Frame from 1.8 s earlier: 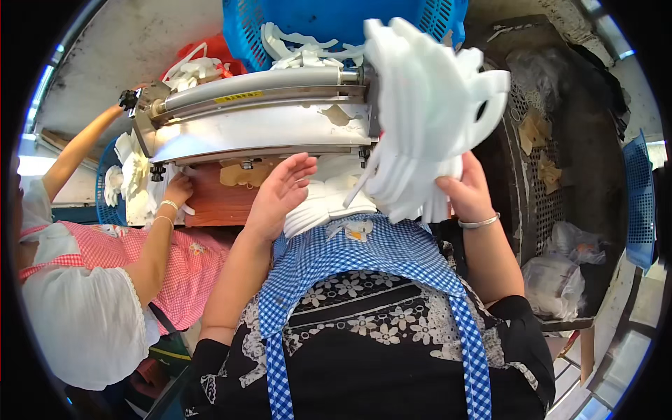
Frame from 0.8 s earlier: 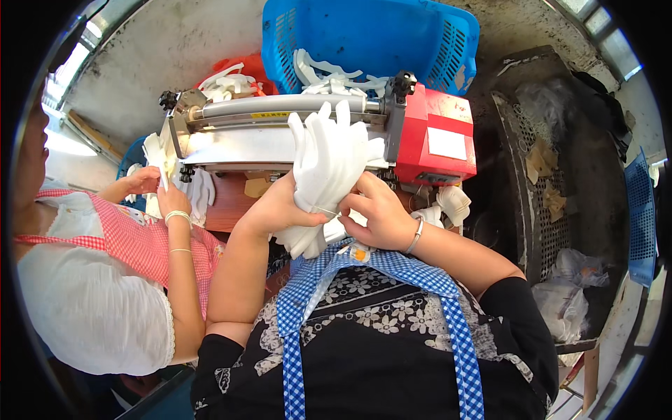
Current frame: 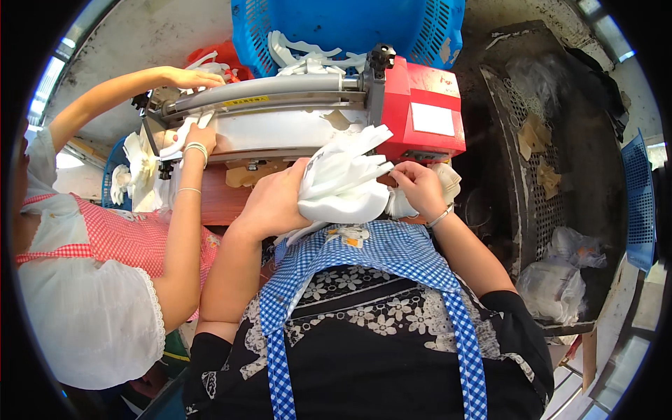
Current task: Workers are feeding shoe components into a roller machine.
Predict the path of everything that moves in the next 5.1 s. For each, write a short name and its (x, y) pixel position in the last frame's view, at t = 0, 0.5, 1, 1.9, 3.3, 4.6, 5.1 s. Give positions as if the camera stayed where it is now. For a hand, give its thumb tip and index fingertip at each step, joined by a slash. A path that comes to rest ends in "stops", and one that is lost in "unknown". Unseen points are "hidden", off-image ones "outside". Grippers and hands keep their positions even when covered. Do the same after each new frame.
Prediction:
bundle of white foam strips: (338, 189) (357, 188) (350, 187) (293, 189) stops
curved white foam strip: hidden hidden hidden hidden hidden (245, 175) (292, 171)
left hand: (322, 210)/(314, 168) (331, 208)/(332, 169) (343, 209)/(349, 187) (284, 138)/(271, 135) (315, 160)/(317, 148) (238, 169)/(227, 155) (299, 167)/(293, 160)
right hand: (395, 175)/(394, 173) (407, 190)/(411, 182) (398, 158)/(401, 141) (308, 139)/(308, 148) (328, 151)/(329, 138) (354, 202)/(351, 189) (314, 159)/(315, 151)

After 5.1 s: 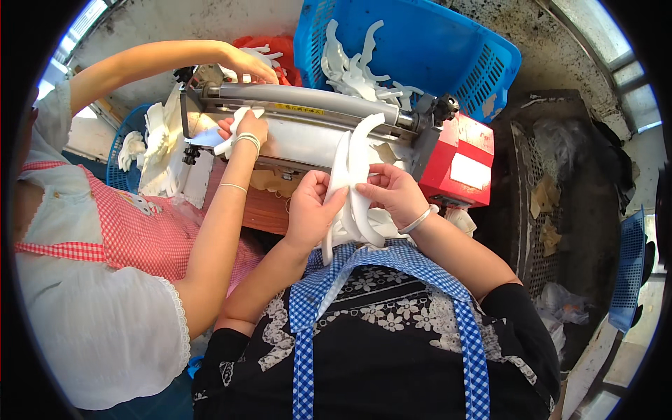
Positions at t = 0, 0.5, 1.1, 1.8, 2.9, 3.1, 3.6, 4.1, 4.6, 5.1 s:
curved white foam strip: (336, 191) (318, 169) hidden hidden hidden hidden hidden hidden hidden hidden
pair of white foam strips: (360, 181) (358, 167) hidden hidden hidden hidden hidden hidden hidden hidden
curved white foam strip: hidden hidden (294, 176) (324, 182) hidden hidden hidden hidden hidden hidden
small bunch of white foam strips: hidden hidden hidden hidden hidden hidden (381, 182) (308, 173) (328, 178) (288, 172)
wavy white foam strip: hidden hidden hidden hidden hidden hidden hidden (363, 183) (359, 131) hidden
left hand: (344, 188)/(338, 180) (321, 174)/(314, 169) (295, 166)/(287, 149) (338, 182)/(324, 166) (319, 181)/(313, 173) (312, 185)/(308, 177) (352, 206)/(347, 185) (307, 167)/(307, 158) (322, 179)/(323, 170) (288, 171)/(287, 160)
right hand: (360, 184)/(359, 175) (358, 156)/(368, 160) (376, 228)/(378, 213) (360, 177)/(366, 172) (377, 242)/(369, 214) (380, 240)/(373, 218) (389, 193)/(387, 182) (362, 173)/(356, 181) (335, 172)/(332, 179) (344, 141)/(341, 149)

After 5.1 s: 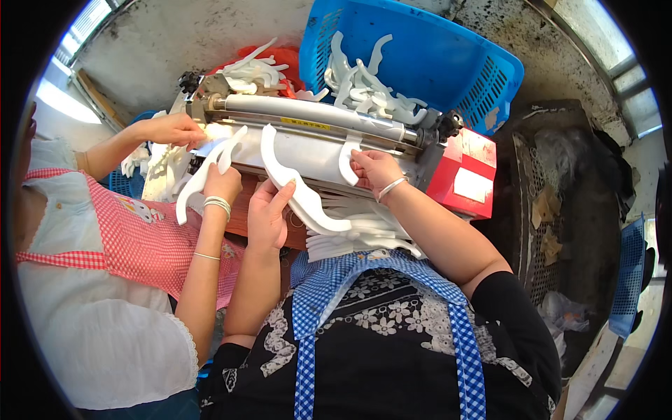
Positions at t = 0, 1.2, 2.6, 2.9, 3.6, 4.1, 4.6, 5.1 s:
small bunch of white foam strips: (294, 187) (321, 185) (310, 190) (311, 207) (327, 189) (340, 150) hidden hidden
wavy white foam strip: hidden hidden hidden hidden hidden (353, 100) (348, 205) (354, 186)
left hand: (294, 186)/(293, 174) (324, 166)/(314, 161) (313, 184)/(302, 173) (311, 205)/(302, 193) (332, 178)/(329, 165) (328, 161)/(318, 150) (297, 226)/(294, 222) (312, 221)/(310, 217)
right hand: (349, 156)/(346, 163) (377, 233)/(379, 220) (380, 99)/(368, 95) (391, 101)/(380, 101) (381, 183)/(375, 168) (350, 115)/(361, 104) (360, 204)/(355, 194) (365, 196)/(358, 185)

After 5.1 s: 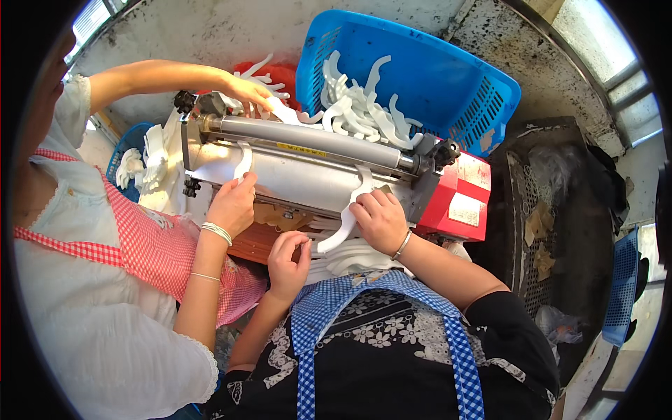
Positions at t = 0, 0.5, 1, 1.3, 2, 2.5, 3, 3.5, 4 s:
bundle of white foam strips: (359, 257) (359, 257) (359, 257) (359, 257) (359, 257) (377, 253) (347, 250) hidden hidden
small bunch of white foam strips: hidden hidden hidden hidden hidden hidden (324, 178) (349, 220) (332, 218)
handful of white foam strips: hidden (351, 113) (363, 129) (391, 116) stops
left hand: (308, 244)/(306, 241) (303, 246)/(301, 243) (291, 276)/(289, 275) (293, 289)/(291, 288) (340, 247)/(335, 234) (348, 246)/(353, 241) (324, 233)/(313, 213) (341, 226)/(340, 214) (323, 218)/(320, 210)
right hand: (361, 220)/(355, 210) (409, 138)/(410, 119) (361, 141)/(333, 120) (431, 127)/(411, 127) (488, 176)/(491, 162) (416, 258)/(424, 243) (378, 259)/(378, 236) (349, 222)/(347, 215) (356, 214)/(352, 220)

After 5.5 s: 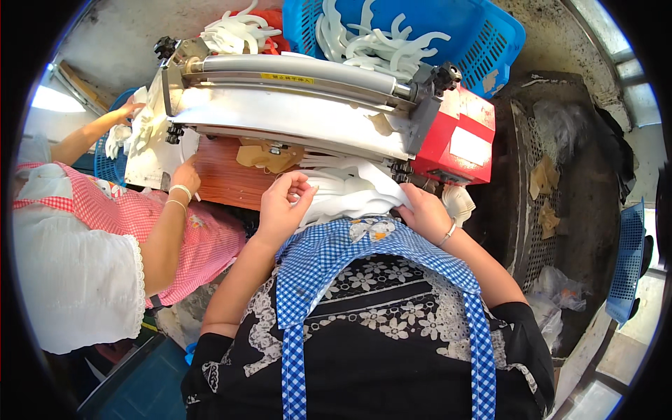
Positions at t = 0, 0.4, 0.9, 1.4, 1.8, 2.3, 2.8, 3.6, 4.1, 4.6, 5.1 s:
bundle of white foam strips: (362, 191) (330, 124) (346, 153) (336, 150) (344, 150) (335, 151) (352, 46) hidden hidden hidden hidden
second bundle of white foam strips: (330, 199) (330, 199) (330, 199) (330, 199) (330, 199) (330, 199) (330, 199) (330, 199) (330, 199) (348, 200) (355, 194)
handful of white foam strips: (383, 50) (383, 50) (383, 50) (383, 50) (383, 50) (383, 50) (383, 50) (323, 49) (396, 43) stops
left hand: (316, 189)/(308, 182) (342, 186)/(327, 163) (349, 165)/(351, 172) (325, 159)/(316, 162) (259, 138)/(273, 141) (327, 145)/(319, 142) (257, 123)/(245, 116) (267, 229)/(265, 229) (267, 217)/(264, 215) (330, 206)/(327, 179) (322, 227)/(339, 182)
right hand: (399, 208)/(401, 188) (377, 185)/(387, 160) (338, 157)/(334, 158) (339, 147)/(334, 143) (340, 154)/(344, 148) (356, 140)/(345, 153) (363, 108)/(364, 104) (346, 65)/(336, 59) (449, 41)/(470, 35) (421, 216)/(421, 208) (422, 214)/(428, 204)

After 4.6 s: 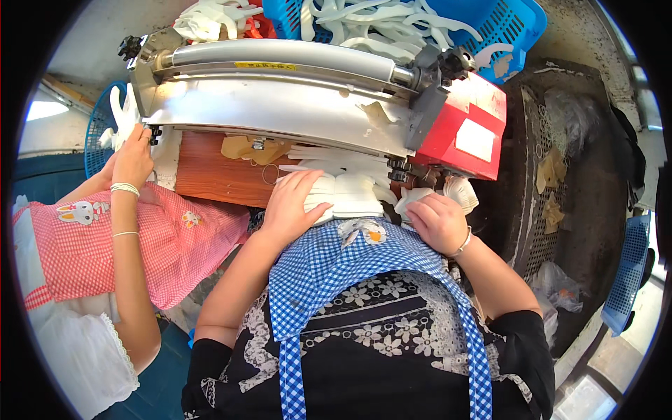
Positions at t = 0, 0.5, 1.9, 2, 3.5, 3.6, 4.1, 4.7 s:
second bundle of white foam strips: (338, 195) (344, 194) (338, 214) (338, 214) (338, 214) (338, 214) hidden hidden
small stack of white foam strips: hidden hidden (408, 163) (381, 148) (301, 117) (314, 129) (299, 158) (305, 161)
left hand: (319, 203)/(315, 174) (309, 232)/(327, 180) (374, 192)/(368, 153) (376, 185)/(369, 151) (302, 138)/(290, 126) (310, 147)/(301, 136) (283, 157)/(280, 148) (282, 153)/(270, 137)
right hand: (416, 214)/(416, 206) (418, 210)/(424, 199) (413, 155)/(401, 137) (391, 149)/(380, 132) (335, 137)/(329, 142) (323, 151)/(317, 157) (308, 159)/(303, 163) (315, 157)/(312, 157)

